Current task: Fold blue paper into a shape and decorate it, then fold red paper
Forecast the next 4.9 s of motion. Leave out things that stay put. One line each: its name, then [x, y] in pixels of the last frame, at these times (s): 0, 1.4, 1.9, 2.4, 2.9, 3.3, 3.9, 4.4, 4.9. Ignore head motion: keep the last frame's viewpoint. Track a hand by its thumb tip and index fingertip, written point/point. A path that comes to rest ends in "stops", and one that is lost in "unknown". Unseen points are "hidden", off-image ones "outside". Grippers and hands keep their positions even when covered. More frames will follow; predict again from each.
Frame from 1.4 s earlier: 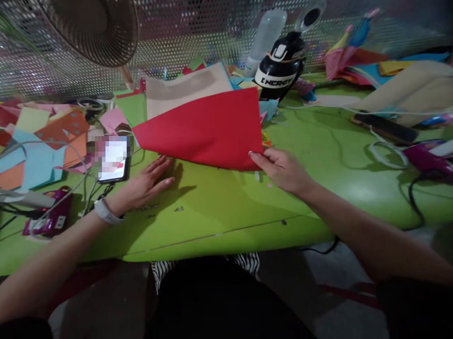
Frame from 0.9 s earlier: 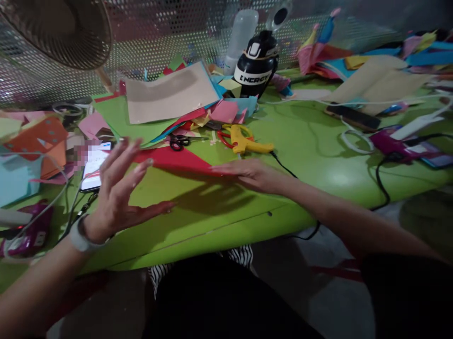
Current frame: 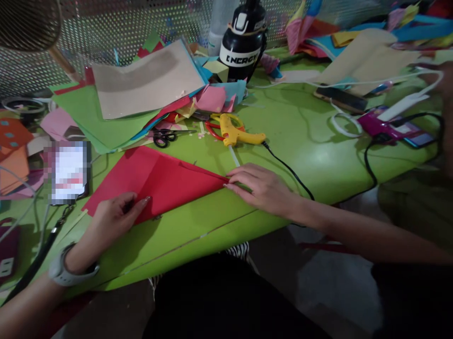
left hand: [148, 200]/[130, 214] [148, 185]/[137, 197] [147, 188]/[137, 190] [180, 215]/[175, 180] [179, 213]/[175, 178] [179, 212]/[174, 177] [178, 211]/[175, 175] [176, 208]/[177, 171] unknown
right hand: [229, 183]/[228, 183] [198, 240]/[182, 200] [199, 238]/[182, 202] [197, 238]/[183, 206] [198, 238]/[182, 205] [198, 238]/[180, 206] [198, 238]/[181, 206] [196, 234]/[180, 202] [196, 235]/[181, 200]

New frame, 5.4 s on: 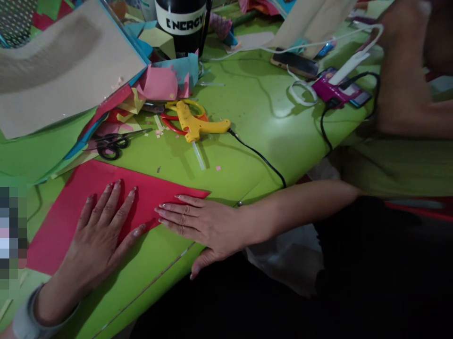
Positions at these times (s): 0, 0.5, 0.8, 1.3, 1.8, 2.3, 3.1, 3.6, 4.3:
folded red paper sheet: [108, 202] [110, 203] [109, 205] [106, 208] [110, 211] [115, 220] [111, 215] [110, 211] [130, 207]
right hand: [191, 280]/[161, 222] [190, 271]/[170, 221] [191, 271]/[172, 222] [209, 258]/[202, 212] [179, 260]/[149, 215] [201, 253]/[170, 214] [152, 303]/[124, 244] [225, 251]/[208, 200] [149, 188]/[143, 168]

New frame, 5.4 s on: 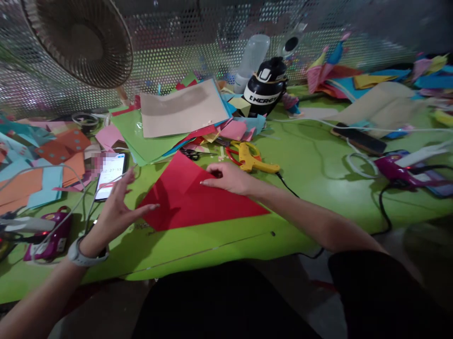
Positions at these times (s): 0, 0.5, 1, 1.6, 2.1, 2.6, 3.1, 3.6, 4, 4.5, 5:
folded red paper sheet: [193, 196] [182, 95] [191, 199] [202, 212] [208, 212] [206, 215] [203, 211] [206, 198] [201, 188] stops
left hand: [153, 205]/[134, 167] [144, 164]/[122, 124] [122, 209]/[143, 200] [162, 231]/[181, 224] [166, 229]/[189, 222] [166, 234]/[187, 223] [167, 240]/[187, 222] [167, 231]/[185, 220] [164, 207]/[153, 177] [200, 237]/[204, 200] [199, 232]/[202, 197]
right hand: [199, 183]/[206, 182] [225, 151]/[228, 143] [233, 166]/[227, 166] [241, 211]/[222, 207] [243, 187]/[221, 179] [204, 195]/[201, 165] [204, 213]/[192, 182] [237, 243]/[217, 219] [217, 192]/[224, 195] [215, 188]/[221, 192] [219, 214]/[207, 200]

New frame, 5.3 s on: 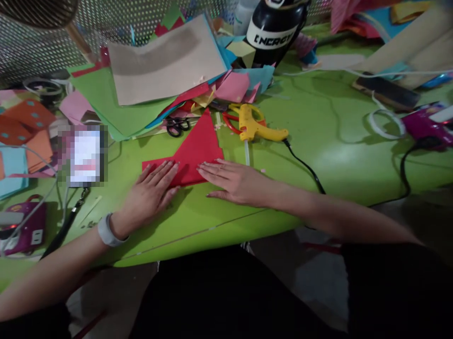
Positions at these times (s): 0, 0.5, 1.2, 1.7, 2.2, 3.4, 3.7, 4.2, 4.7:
bunch of loose red paper sheets: hidden hidden hidden hidden hidden hidden hidden [161, 66] [157, 81]
paper stack with beige top sheet: [164, 64] [164, 64] [164, 64] [164, 64] [164, 64] [164, 64] [164, 64] [157, 40] [152, 28]
left hand: [179, 192]/[181, 165] [154, 180]/[163, 159] [185, 216]/[195, 180] [185, 215]/[195, 179] [183, 212]/[193, 179] [144, 205]/[151, 168] [154, 128]/[155, 121] [123, 88]/[127, 78] [114, 71]/[111, 63]
right hand: [208, 196]/[196, 173] [209, 202]/[194, 175] [207, 202]/[196, 176] [220, 199]/[207, 167] [220, 197]/[209, 163] [204, 124]/[205, 124] [190, 89]/[190, 97] [190, 42]/[190, 48] [178, 89]/[181, 96]

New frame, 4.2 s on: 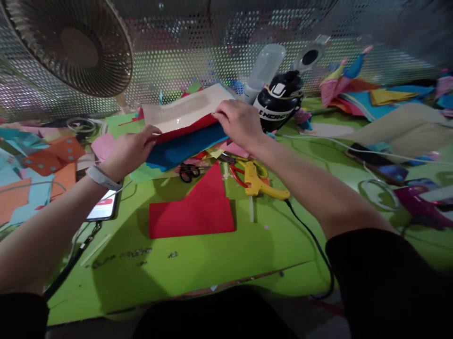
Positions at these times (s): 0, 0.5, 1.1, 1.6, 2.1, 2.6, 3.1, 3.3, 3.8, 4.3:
bunch of loose red paper sheets: [188, 128] [183, 140] [182, 154] [182, 153] [189, 158] [197, 156] [201, 132] [238, 144] [178, 166] outside
paper stack with beige top sheet: [188, 110] [187, 105] [186, 114] [187, 119] [188, 123] [193, 132] stops
left hand: [155, 143]/[159, 133] [151, 131]/[149, 122] [156, 145]/[164, 133] [144, 153]/[154, 133] [145, 154]/[158, 143] [154, 160]/[166, 148] [166, 175]/[170, 151] [181, 235]/[191, 166] [152, 190]/[155, 187] [39, 200]/[25, 164]
right hand: [214, 115]/[212, 116] [201, 151]/[201, 152] [181, 137]/[181, 136] [197, 143]/[191, 146] [206, 175]/[202, 167] [185, 170]/[178, 169] [242, 107]/[232, 101] [255, 31]/[249, 77] [198, 96]/[203, 97] [209, 178]/[198, 159]

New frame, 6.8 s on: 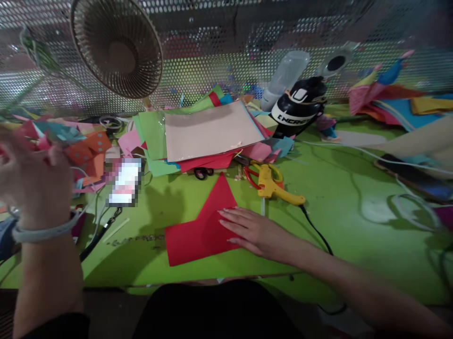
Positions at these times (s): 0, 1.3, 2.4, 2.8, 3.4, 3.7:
folded red paper sheet: [210, 228] [212, 213] [207, 214] stops
right hand: [231, 238]/[219, 224] [242, 280]/[228, 229] [201, 246]/[222, 248] [228, 242]/[250, 246] [246, 237]/[261, 250] [246, 242]/[258, 251]

